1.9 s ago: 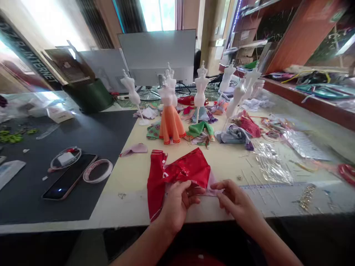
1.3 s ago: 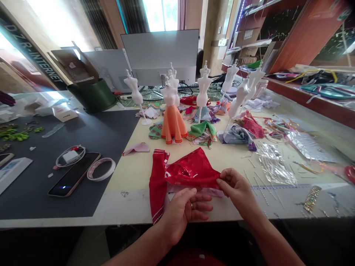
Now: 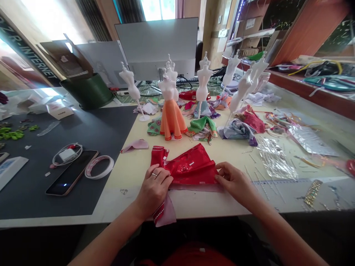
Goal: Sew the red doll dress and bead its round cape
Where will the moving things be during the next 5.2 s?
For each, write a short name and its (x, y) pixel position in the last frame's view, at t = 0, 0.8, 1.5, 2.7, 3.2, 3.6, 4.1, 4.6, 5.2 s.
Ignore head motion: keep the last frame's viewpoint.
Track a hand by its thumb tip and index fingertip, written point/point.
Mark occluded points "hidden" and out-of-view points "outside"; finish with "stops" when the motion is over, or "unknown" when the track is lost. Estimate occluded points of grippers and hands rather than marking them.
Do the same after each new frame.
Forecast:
left hand: (168, 179)/(174, 180) (169, 182)/(177, 183) (169, 183)/(177, 183) (170, 182)/(176, 184) (171, 182)/(176, 183) (172, 182)/(177, 183) (171, 184)/(178, 183) (173, 187)/(178, 184) (173, 195)/(177, 183)
right hand: (216, 174)/(215, 171) (221, 180)/(219, 177) (222, 177)/(219, 174) (223, 179)/(219, 175) stops

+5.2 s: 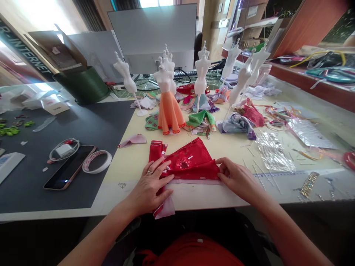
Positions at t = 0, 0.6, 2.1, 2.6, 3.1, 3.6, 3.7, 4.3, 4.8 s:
left hand: (171, 188)/(175, 176) (171, 192)/(174, 176) (204, 200)/(204, 185) stops
right hand: (221, 173)/(216, 166) (221, 172)/(215, 165) (226, 171)/(221, 165) (226, 177)/(215, 177) (223, 180)/(216, 181) (221, 180)/(215, 182) (223, 179)/(217, 182) (223, 178)/(220, 181) (226, 175)/(223, 179)

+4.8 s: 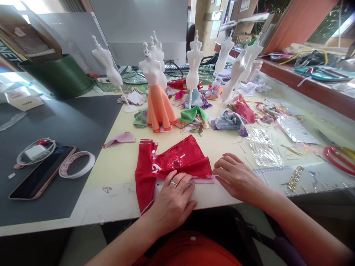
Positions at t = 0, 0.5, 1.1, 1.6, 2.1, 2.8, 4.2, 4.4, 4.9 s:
left hand: (195, 199)/(196, 185) (196, 200)/(196, 186) (195, 200)/(196, 186) (196, 200)/(196, 185) (195, 200)/(196, 186) (196, 200)/(197, 185) (196, 200)/(197, 185) (196, 200)/(196, 186) (210, 191)/(209, 185)
right hand: (219, 174)/(215, 178) (212, 176)/(214, 183) (212, 174)/(214, 181) (214, 175)/(216, 182) (216, 173)/(215, 180) (218, 177)/(215, 183) (217, 181)/(210, 181) stops

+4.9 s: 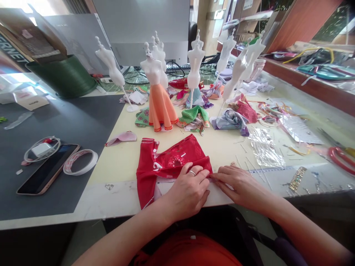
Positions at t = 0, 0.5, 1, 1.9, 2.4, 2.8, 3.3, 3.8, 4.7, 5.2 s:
right hand: (217, 182)/(209, 180) (221, 179)/(212, 176) (221, 176)/(213, 176) (221, 175)/(216, 178) (221, 184)/(213, 183) (223, 187)/(213, 185) (220, 189)/(211, 182) (220, 188)/(211, 184) (224, 180)/(217, 178) (222, 178)/(215, 178)

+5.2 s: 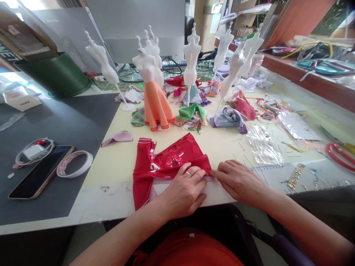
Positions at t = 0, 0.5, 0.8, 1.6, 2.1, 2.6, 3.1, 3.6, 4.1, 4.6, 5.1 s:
left hand: (206, 195)/(209, 182) (192, 190)/(196, 182) (187, 183)/(189, 180) (193, 182)/(190, 180) (194, 182)/(188, 180) (193, 179)/(189, 180) (189, 176)/(189, 179) stops
right hand: (220, 178)/(213, 177) (220, 178)/(213, 178) (217, 180)/(214, 179) (217, 175)/(214, 177) (216, 173)/(211, 175) (215, 181)/(211, 179) (217, 176)/(216, 180) (209, 174)/(213, 180) (207, 173)/(211, 179) (209, 172)/(213, 180) (215, 175)/(214, 180)

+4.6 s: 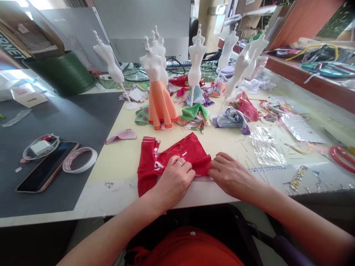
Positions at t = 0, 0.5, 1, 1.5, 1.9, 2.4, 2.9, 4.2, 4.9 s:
right hand: (212, 171)/(215, 179) (218, 174)/(216, 179) (221, 176)/(219, 180) (217, 175)/(213, 180) (215, 180)/(214, 181) (215, 175)/(217, 181) (214, 174)/(212, 179) (217, 174)/(214, 176) (216, 170)/(218, 175)

